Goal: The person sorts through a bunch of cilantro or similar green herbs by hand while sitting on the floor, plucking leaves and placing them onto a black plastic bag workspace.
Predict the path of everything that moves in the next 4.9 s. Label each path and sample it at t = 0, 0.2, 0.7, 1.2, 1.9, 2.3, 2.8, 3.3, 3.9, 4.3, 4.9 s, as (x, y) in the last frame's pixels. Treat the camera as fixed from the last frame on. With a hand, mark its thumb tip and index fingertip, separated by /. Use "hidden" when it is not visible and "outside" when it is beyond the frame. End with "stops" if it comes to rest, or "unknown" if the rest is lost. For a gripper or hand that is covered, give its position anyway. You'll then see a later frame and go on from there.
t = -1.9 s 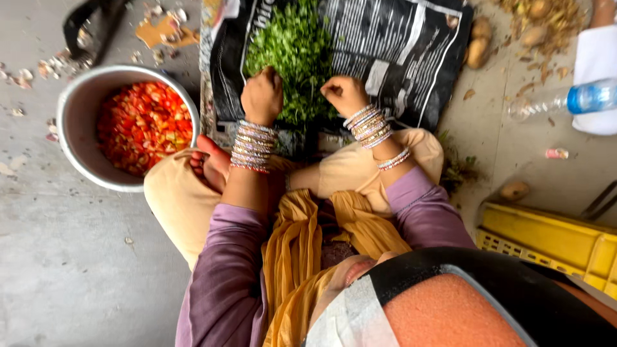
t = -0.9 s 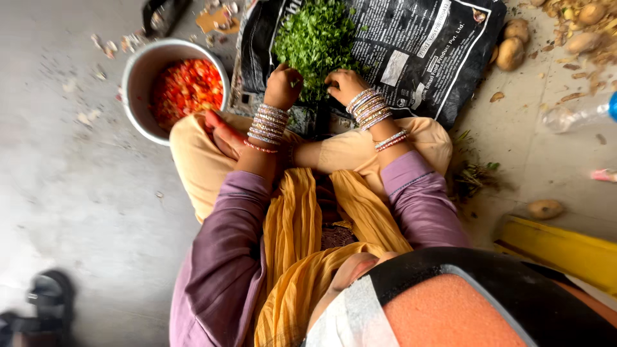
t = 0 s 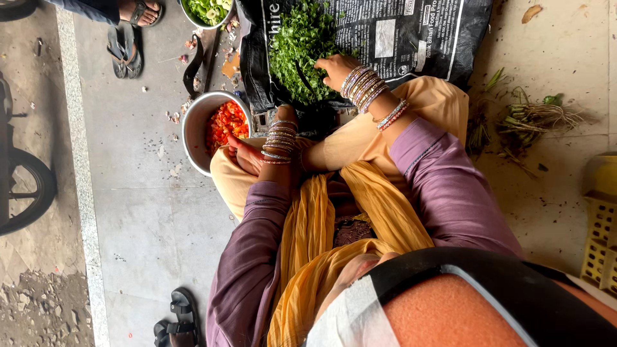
pile of chopped cilantro: (303, 53) (303, 53) (303, 53) (303, 53) (303, 53) (303, 53) (303, 53) (303, 53) (289, 58) (291, 57) (284, 45)
left hand: (300, 121)/(293, 119) (300, 121)/(295, 118) (309, 122)/(299, 118) (299, 80)/(292, 63) (299, 74)/(293, 72) (317, 110)/(311, 105) (323, 115)/(308, 109) (312, 114)/(308, 109) (311, 109)/(305, 104) (289, 84)/(277, 67) (306, 85)/(299, 67)
right hand: (324, 81)/(319, 69) (326, 79)/(315, 56) (328, 81)/(315, 53) (333, 71)/(319, 40) (334, 74)/(322, 42) (337, 83)/(338, 77) (336, 83)/(335, 76) (331, 83)/(328, 73) (330, 87)/(326, 77) (331, 84)/(327, 74) (328, 90)/(308, 65)

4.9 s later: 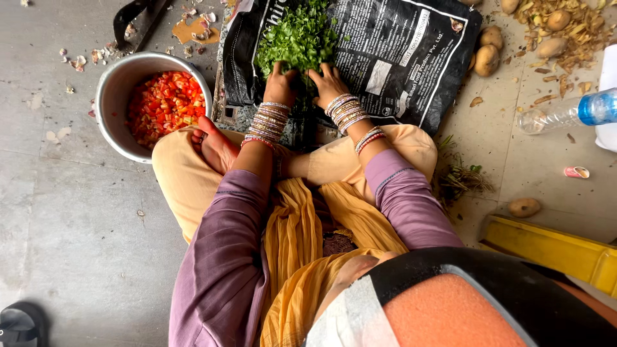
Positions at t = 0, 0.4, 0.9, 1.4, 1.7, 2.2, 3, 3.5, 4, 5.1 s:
pile of chopped cilantro: (298, 43) (308, 61) (307, 62) (295, 57) (293, 64) (286, 67) (287, 66) (288, 64) (287, 63) (310, 92)
black printed plastic bag: (349, 53) (349, 53) (349, 53) (349, 53) (349, 53) (349, 53) (349, 53) (349, 53) (349, 53) (375, 36)
left hand: (298, 89)/(297, 70) (291, 68)/(290, 47) (282, 60)/(281, 45) (280, 65)/(282, 54) (280, 64)/(280, 47) (288, 66)/(282, 47) (298, 64)/(288, 70) (297, 61)/(292, 62) (297, 61)/(293, 63) (302, 71)/(309, 61)
right hand: (317, 102)/(308, 71) (337, 63)/(336, 52) (338, 55)/(336, 49) (323, 69)/(322, 54) (328, 69)/(325, 49) (334, 70)/(325, 50) (325, 74)/(323, 56) (327, 73)/(324, 55) (325, 72)/(323, 55) (340, 76)/(336, 59)

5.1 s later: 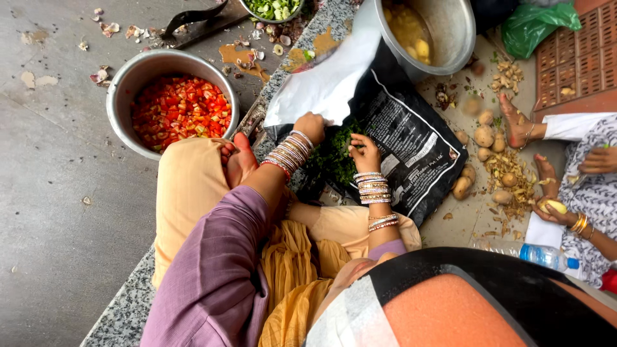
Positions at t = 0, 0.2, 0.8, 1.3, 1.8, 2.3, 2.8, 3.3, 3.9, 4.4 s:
black printed plastic bag: (376, 135) (375, 131) (382, 147) (372, 143) (359, 135) (359, 138) (355, 133) (357, 138) (373, 129) (376, 136)
left hand: (322, 129)/(330, 125) (318, 116)/(319, 109) (334, 143)/(337, 131) (341, 128)/(343, 119) (344, 135)/(342, 120) (347, 136)/(344, 123) (344, 131)/(342, 123) (330, 126)/(332, 117) (313, 115)/(323, 97) (302, 88)/(304, 75)
right hand: (349, 147)/(352, 135) (355, 149)/(357, 138) (370, 145)/(373, 136) (325, 51)/(325, 43) (312, 55)/(317, 46) (315, 54)/(315, 44) (307, 47)/(307, 43) (304, 43)/(305, 35) (394, 172)/(395, 158) (375, 168)/(379, 162)

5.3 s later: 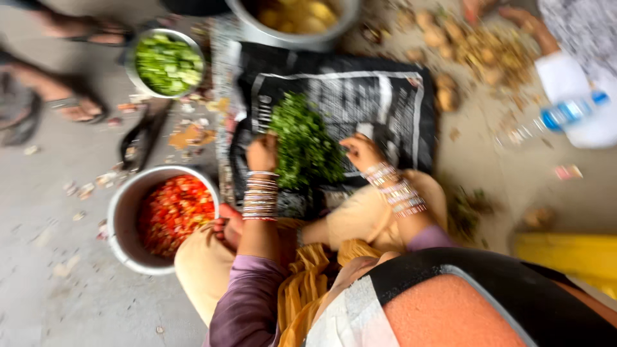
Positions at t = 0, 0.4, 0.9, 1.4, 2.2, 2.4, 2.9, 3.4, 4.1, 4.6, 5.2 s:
pile of chopped cilantro: (303, 141) (282, 133) (279, 128) (288, 129) (302, 129) stops
black printed plastic bag: (335, 120) (335, 120) (335, 120) (335, 120) (335, 120) (335, 120) (335, 120) (335, 120) (335, 106) (327, 105) (335, 111)
left hand: (272, 132)/(271, 144) (287, 181)/(286, 190) (288, 162)/(290, 165) (280, 132)/(276, 142) (283, 128)/(274, 140) (275, 133)/(254, 116) (265, 132)/(259, 134) (230, 126)/(201, 130) (249, 132)/(224, 143) (242, 130)/(218, 140) (260, 147)/(230, 140)
right hand: (350, 154)/(343, 146) (316, 177)/(310, 179) (308, 170)/(300, 163) (320, 141)/(327, 144) (320, 130)/(327, 125) (328, 132)/(332, 109) (318, 135)/(325, 113) (314, 124)/(327, 137) (329, 129)/(326, 117) (320, 128)/(320, 116) (318, 147)/(318, 139)

